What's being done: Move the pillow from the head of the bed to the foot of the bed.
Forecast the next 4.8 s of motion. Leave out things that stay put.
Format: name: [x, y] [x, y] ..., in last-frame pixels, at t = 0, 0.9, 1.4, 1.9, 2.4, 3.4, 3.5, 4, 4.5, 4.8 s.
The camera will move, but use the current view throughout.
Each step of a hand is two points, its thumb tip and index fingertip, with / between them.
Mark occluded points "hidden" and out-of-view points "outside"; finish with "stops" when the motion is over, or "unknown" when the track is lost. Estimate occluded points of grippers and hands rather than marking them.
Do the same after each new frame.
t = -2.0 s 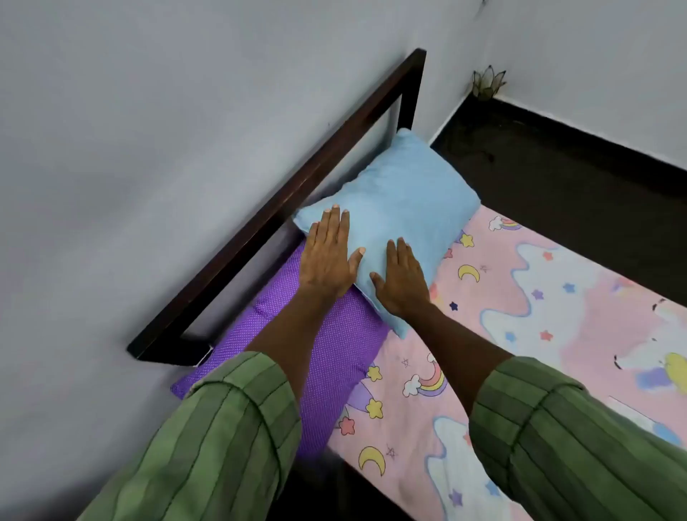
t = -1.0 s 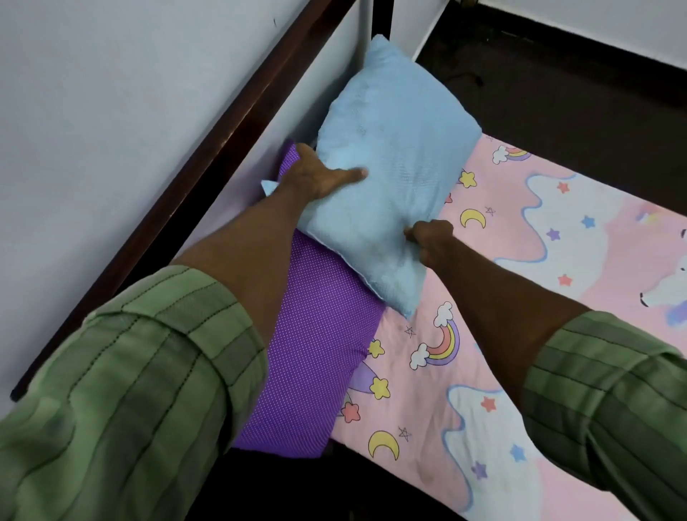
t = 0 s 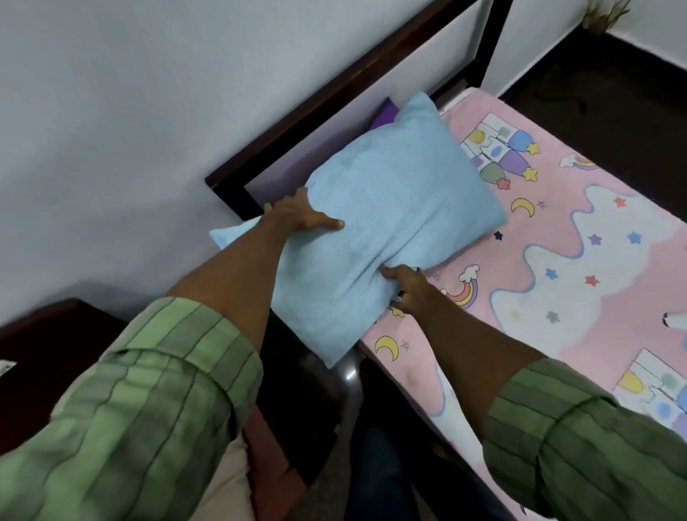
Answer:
light blue pillow: [365, 223] [364, 218] [384, 232] [638, 395] outside outside outside outside outside outside
purple dotted pillow: [384, 114] [372, 125] [388, 123] [649, 180] outside outside outside outside outside outside
left hand: [348, 222]/[303, 192] [347, 217]/[317, 173] [371, 220]/[344, 184] [577, 347]/[522, 280] outside outside outside outside outside outside
right hand: [379, 275]/[384, 272] [373, 236]/[390, 255] [400, 253]/[402, 258] [668, 450]/[663, 425] outside outside outside outside outside outside

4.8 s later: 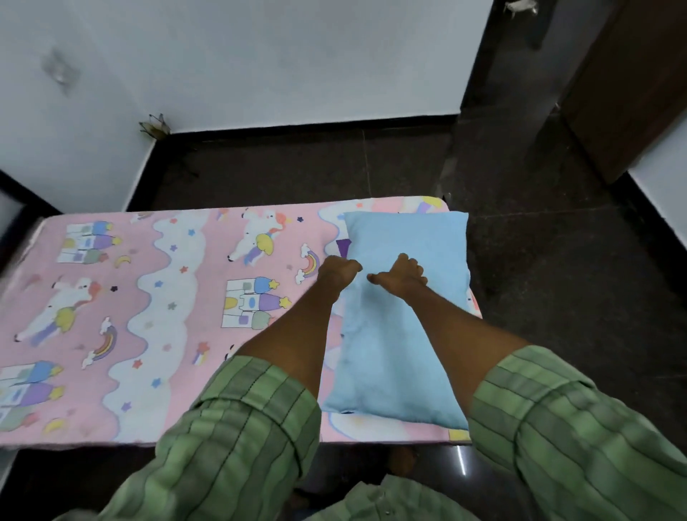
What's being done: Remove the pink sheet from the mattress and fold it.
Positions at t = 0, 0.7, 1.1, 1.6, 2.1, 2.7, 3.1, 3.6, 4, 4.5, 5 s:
pink unicorn-print sheet: [209, 317] [209, 317] [209, 317] [209, 317] [209, 317] [92, 335] [100, 318] [98, 327] [122, 320] [121, 294] [121, 287]
left hand: [359, 268]/[352, 270] [37, 372]/[44, 385] outside outside outside outside outside outside outside/[5, 394] outside [51, 291]/[55, 292]
right hand: [368, 276]/[401, 261] [80, 363]/[99, 333] outside outside outside outside outside outside [3, 405]/[12, 397] [24, 349]/[31, 345] [67, 287]/[79, 288]

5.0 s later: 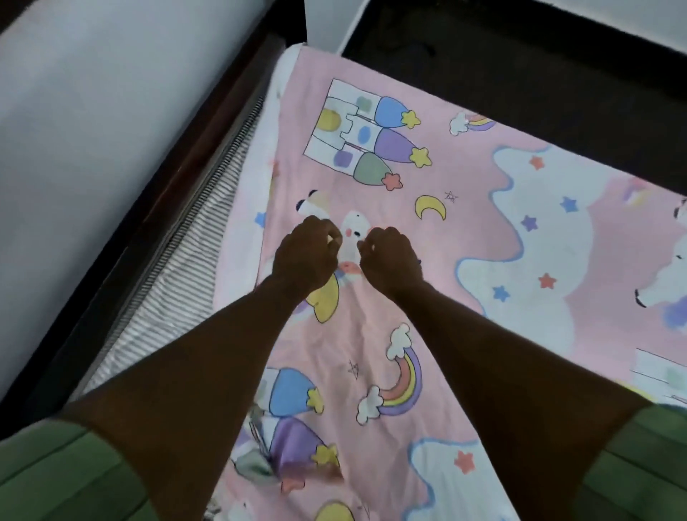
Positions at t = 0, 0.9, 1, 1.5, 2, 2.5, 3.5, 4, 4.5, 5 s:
pink unicorn-print sheet: [515, 279] [515, 279] [515, 279] [406, 226] [400, 246] [422, 262] [500, 278] [500, 278] [500, 278] outside
left hand: [335, 238]/[334, 239] [339, 121]/[350, 96] [346, 113]/[358, 85] [354, 101]/[356, 103] [339, 126]/[335, 131] [351, 131]/[352, 117] [396, 316]/[388, 309] outside outside outside
right hand: [361, 240]/[370, 245] [346, 149]/[370, 122] [347, 140]/[370, 128] [349, 121]/[369, 127] [367, 147]/[368, 153] [365, 153]/[385, 150] [411, 316]/[418, 299] outside/[455, 503] outside outside

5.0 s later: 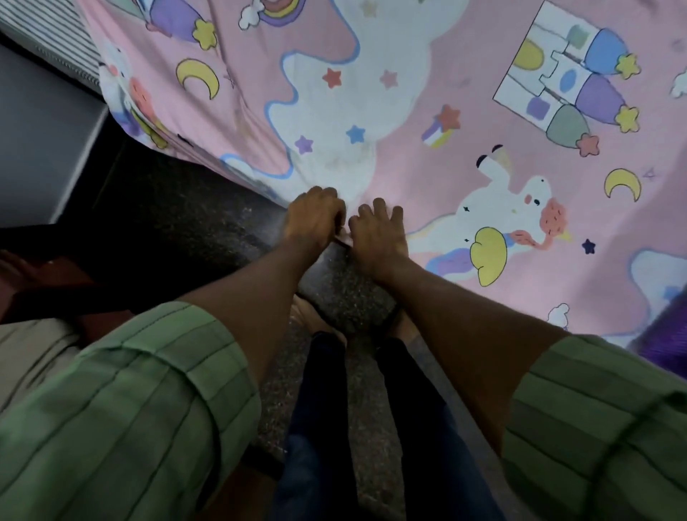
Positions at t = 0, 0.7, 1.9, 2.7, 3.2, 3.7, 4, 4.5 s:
pink unicorn-print sheet: [472, 118] [479, 118] [580, 224] outside [650, 381] [627, 373] [680, 405] [672, 392]
left hand: [333, 224]/[336, 224] [382, 172]/[389, 168] [541, 325]/[532, 320] outside outside outside outside outside
right hand: [352, 232]/[359, 228] [411, 207]/[418, 218] [553, 346]/[556, 340] outside outside outside outside outside

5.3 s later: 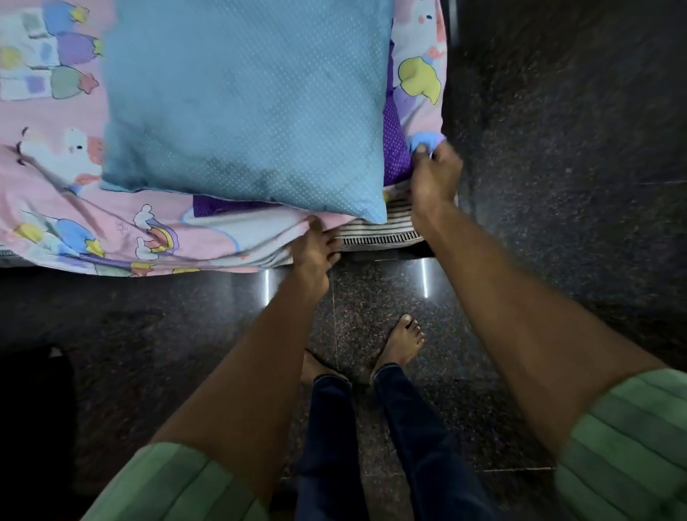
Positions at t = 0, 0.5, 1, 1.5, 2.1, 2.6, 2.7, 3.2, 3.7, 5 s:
pink unicorn-print sheet: [59, 150] [92, 137] [432, 57] [430, 7] outside outside outside outside outside outside
left hand: [316, 221]/[331, 225] [426, 201]/[431, 217] [471, 153]/[479, 129] [451, 117]/[440, 92] [488, 33]/[442, 8] [454, 34]/[446, 35] [472, 23]/[450, 16] outside outside outside
right hand: [421, 158]/[411, 152] [431, 161]/[429, 163] [462, 156]/[456, 157] [478, 63]/[470, 81] [453, 17]/[449, 18] outside outside outside outside outside

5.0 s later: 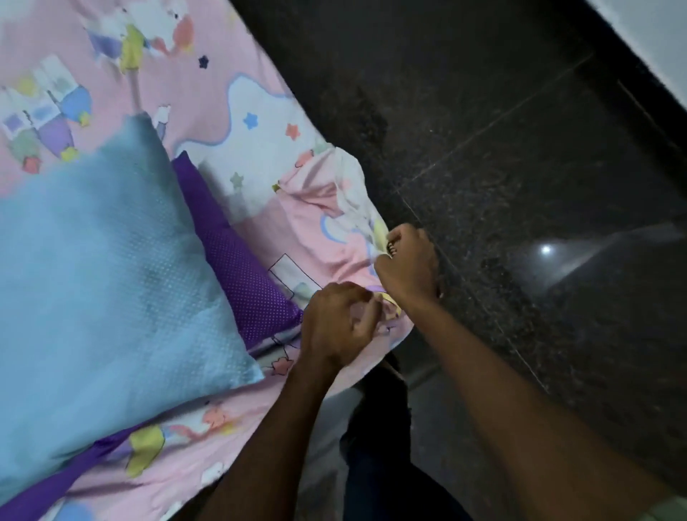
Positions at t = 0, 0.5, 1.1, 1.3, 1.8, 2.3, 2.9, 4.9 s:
pink unicorn-print sheet: [204, 107] [129, 71] [130, 32] [130, 32] outside outside outside outside
left hand: [373, 294]/[370, 302] [346, 182]/[346, 183] [335, 68]/[338, 71] [293, 40]/[296, 40] outside outside outside outside
right hand: [379, 264]/[385, 246] [376, 195]/[375, 187] [381, 87]/[381, 90] [324, 60]/[323, 70] outside outside outside unknown

